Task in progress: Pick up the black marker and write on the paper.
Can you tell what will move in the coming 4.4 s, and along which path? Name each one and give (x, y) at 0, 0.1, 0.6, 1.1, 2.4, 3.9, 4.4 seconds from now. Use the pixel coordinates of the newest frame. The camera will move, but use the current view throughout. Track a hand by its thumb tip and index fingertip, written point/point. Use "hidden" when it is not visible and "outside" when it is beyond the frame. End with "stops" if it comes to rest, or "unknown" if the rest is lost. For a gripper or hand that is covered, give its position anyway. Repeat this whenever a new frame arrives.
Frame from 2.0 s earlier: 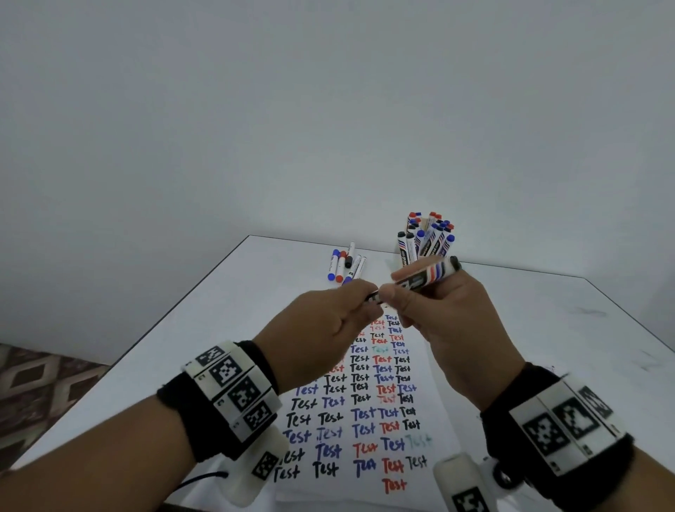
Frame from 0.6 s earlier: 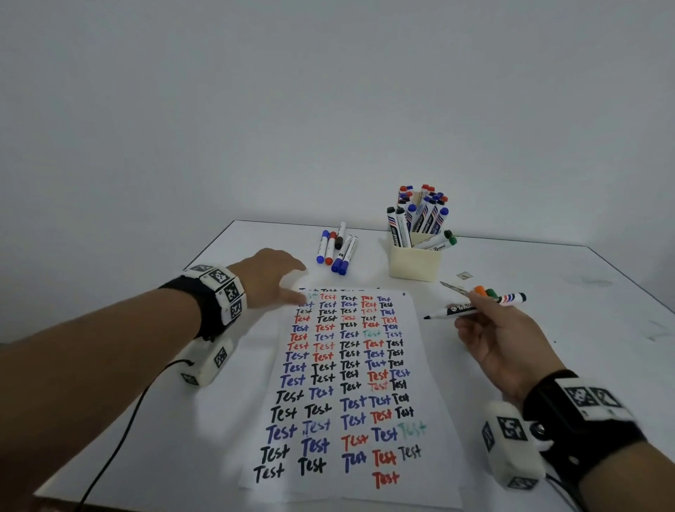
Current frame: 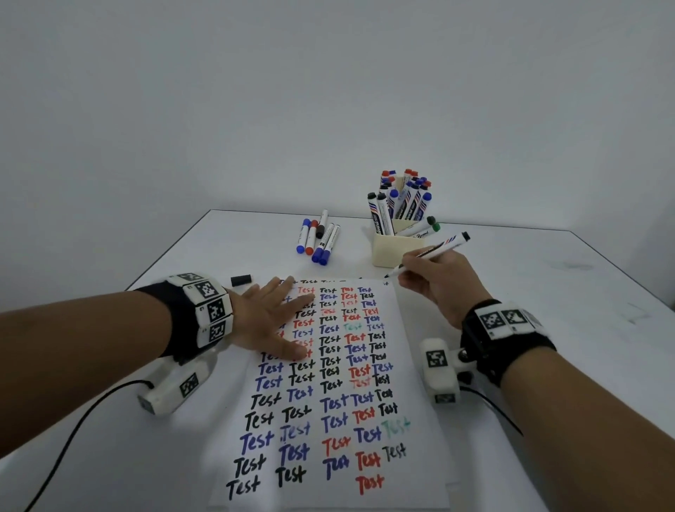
black whiteboard marker: (428, 254) (425, 259) (416, 267) (420, 267) (430, 264) (391, 262) (393, 260)
black marker cap: (242, 280) (242, 280) (242, 280) (242, 280) (242, 280) (342, 257) (355, 253)
left hand: (306, 358)/(309, 295) (307, 359)/(310, 295) (303, 361)/(310, 297) (305, 361)/(310, 296) (303, 361)/(310, 296) (339, 263)/(345, 253) (343, 251)/(353, 253)
right hand: (405, 261)/(403, 262) (398, 266)/(400, 263) (390, 275)/(395, 277) (395, 276)/(397, 278) (403, 269)/(410, 264) (409, 260)/(398, 255) (407, 259)/(396, 254)

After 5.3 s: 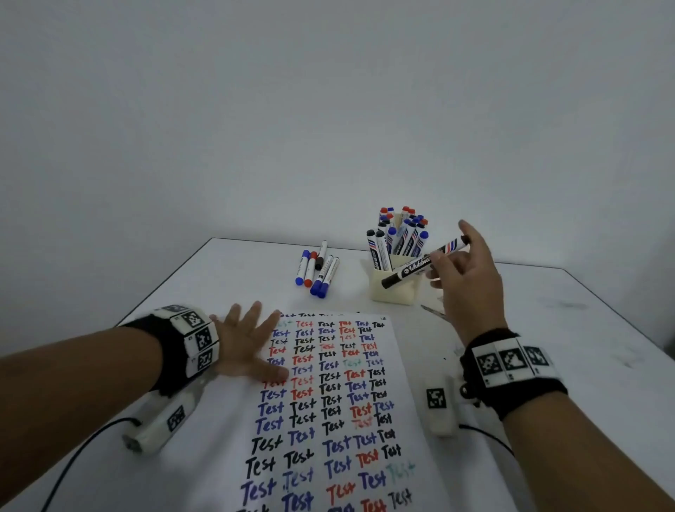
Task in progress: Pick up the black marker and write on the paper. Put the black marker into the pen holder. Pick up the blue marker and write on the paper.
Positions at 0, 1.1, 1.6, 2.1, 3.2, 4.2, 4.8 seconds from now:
black whiteboard marker: (425, 262) hidden (376, 250) stops
blue marker with printed barrel: (329, 278) (329, 278) (329, 278) (343, 291) (416, 319) (413, 318) (424, 316)
blue marker cap: (323, 291) (323, 291) (323, 291) (356, 308) (375, 325) hidden (278, 300)
left hand: (293, 373)/(273, 312) (290, 379)/(276, 314) (287, 378)/(276, 314) (286, 378)/(276, 314) (311, 343)/(287, 302) (322, 308)/(336, 295) (282, 298)/(285, 274)
right hand: (439, 251)/(458, 223) (351, 252)/(339, 232) (345, 292)/(325, 291) (334, 302)/(349, 298) (406, 323)/(412, 314) (413, 311)/(406, 312) (420, 308)/(412, 311)

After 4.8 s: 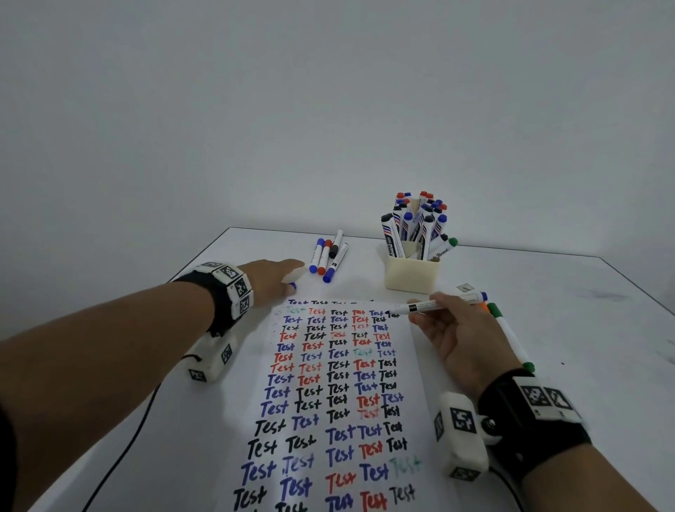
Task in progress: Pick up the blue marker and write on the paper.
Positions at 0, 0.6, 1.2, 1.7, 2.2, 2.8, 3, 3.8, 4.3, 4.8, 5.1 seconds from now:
blue marker with printed barrel: (441, 304) (445, 304) (435, 308) (436, 308) (441, 306) (446, 306) (455, 301) (429, 298) (431, 296) (423, 298) (429, 297)
blue marker cap: (292, 287) (278, 289) (278, 289) (278, 289) (278, 289) (278, 289) (278, 289) (336, 286) (382, 295) (375, 302) (380, 298)
left hand: (295, 285)/(299, 261) (297, 346)/(284, 297) (297, 350)/(281, 298) (297, 351)/(282, 299) (296, 350)/(282, 298) (299, 350)/(283, 298) (295, 328)/(273, 305) (332, 287)/(337, 285) (375, 291)/(379, 293) (361, 301)/(370, 302) (316, 321)/(290, 304)
right hand: (436, 295)/(428, 298) (422, 308)/(424, 303) (414, 312)/(416, 309) (416, 310)/(416, 308) (420, 312)/(421, 309) (425, 311)/(425, 310) (432, 305)/(433, 302) (426, 298)/(428, 291) (431, 294)/(431, 289) (427, 295)/(417, 292) (442, 293)/(433, 287)

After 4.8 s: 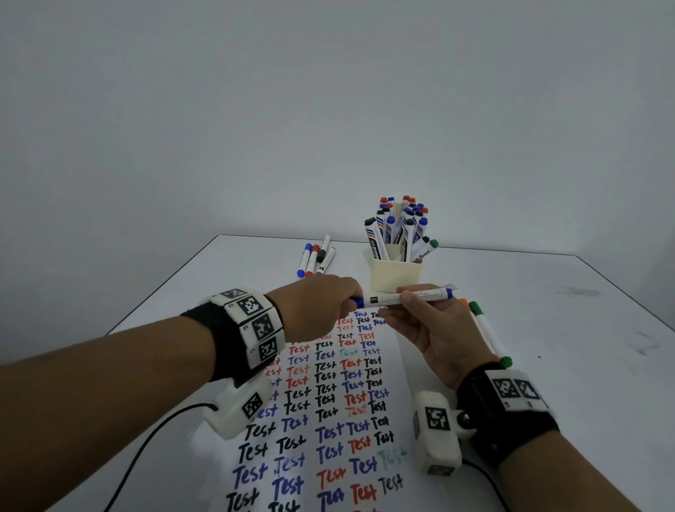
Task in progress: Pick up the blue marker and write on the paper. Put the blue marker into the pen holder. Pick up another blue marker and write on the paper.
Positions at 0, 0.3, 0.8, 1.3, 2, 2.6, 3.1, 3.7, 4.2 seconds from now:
blue marker with printed barrel: (404, 298) (409, 296) (413, 209) (401, 225) (386, 243) stops
blue marker cap: (358, 303) (362, 299) (391, 236) hidden hidden hidden hidden hidden hidden
blue marker with plain white barrel: (305, 261) (305, 261) (305, 261) (305, 261) (305, 261) (305, 261) (282, 274) (372, 305) (372, 304)
left hand: (345, 302)/(354, 304) (301, 323)/(277, 308) (269, 341)/(248, 296) (266, 344)/(249, 295) (272, 314)/(255, 288) (291, 273)/(300, 259) (279, 273)/(283, 269) (361, 309)/(371, 306) (362, 307)/(351, 309)
right hand: (407, 295)/(398, 293) (421, 292)/(413, 287) (417, 198)/(426, 174) (392, 227)/(391, 219) (372, 316)/(370, 308) (362, 326)/(361, 319) (365, 326)/(362, 319) (382, 297)/(373, 286) (389, 299)/(381, 302)

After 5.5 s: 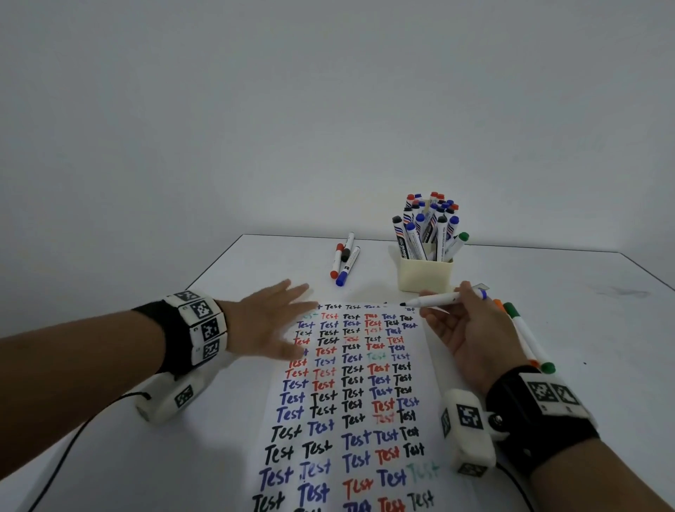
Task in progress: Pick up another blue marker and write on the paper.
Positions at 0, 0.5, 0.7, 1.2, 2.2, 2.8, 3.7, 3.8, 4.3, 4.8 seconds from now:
blue marker with plain white barrel: (444, 299) (443, 310) (441, 309) (441, 314) (446, 312) (447, 311) (455, 301) (452, 300) (430, 301) (420, 305)
blue marker cap: hidden (276, 295) (276, 295) (276, 295) (276, 295) (276, 295) (281, 293) (279, 292) (344, 301) (380, 307)
left hand: (307, 353)/(314, 302) (312, 382)/(321, 319) (312, 383)/(320, 319) (313, 384)/(321, 318) (315, 384)/(322, 319) (312, 383)/(320, 319) (293, 306)/(284, 281) (283, 302)/(270, 300) (342, 304)/(345, 295) (375, 306)/(380, 303)
right hand: (460, 282)/(442, 287) (424, 315)/(427, 307) (424, 309)/(428, 307) (424, 315)/(425, 316) (430, 311)/(432, 314) (432, 312)/(434, 314) (445, 300)/(446, 293) (443, 299)/(447, 289) (432, 299)/(431, 295) (426, 301)/(425, 297)

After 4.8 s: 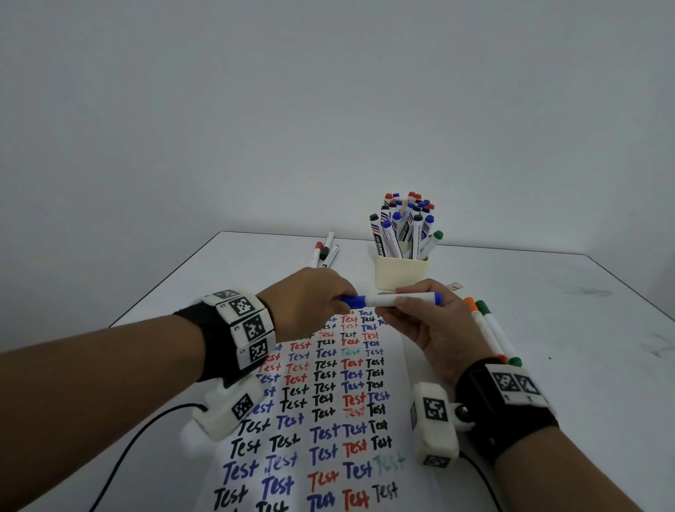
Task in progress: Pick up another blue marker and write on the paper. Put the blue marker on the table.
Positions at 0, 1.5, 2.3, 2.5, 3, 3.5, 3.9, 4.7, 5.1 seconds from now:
blue marker with plain white barrel: (392, 300) (451, 326) (466, 332) (466, 332) (476, 333) (466, 319) stops
blue marker cap: (353, 302) (437, 310) (452, 307) (451, 308) (463, 309) stops
blue marker with striped label: (330, 258) (330, 258) (330, 258) (330, 258) (330, 258) (330, 258) (330, 258) (334, 270) (334, 276)
left hand: (349, 301)/(355, 299) (282, 377)/(278, 304) (282, 378)/(281, 307) (282, 379)/(280, 307) (281, 381)/(281, 308) (295, 327)/(285, 287) (307, 282)/(304, 265) (322, 281)/(330, 274) (283, 270)/(304, 267)
right hand: (399, 296)/(399, 293) (446, 317)/(457, 314) (464, 315)/(492, 323) (461, 315)/(491, 320) (473, 321)/(493, 320) (388, 380)/(392, 324) (390, 405)/(398, 334) (392, 405)/(397, 335) (377, 371)/(387, 312)

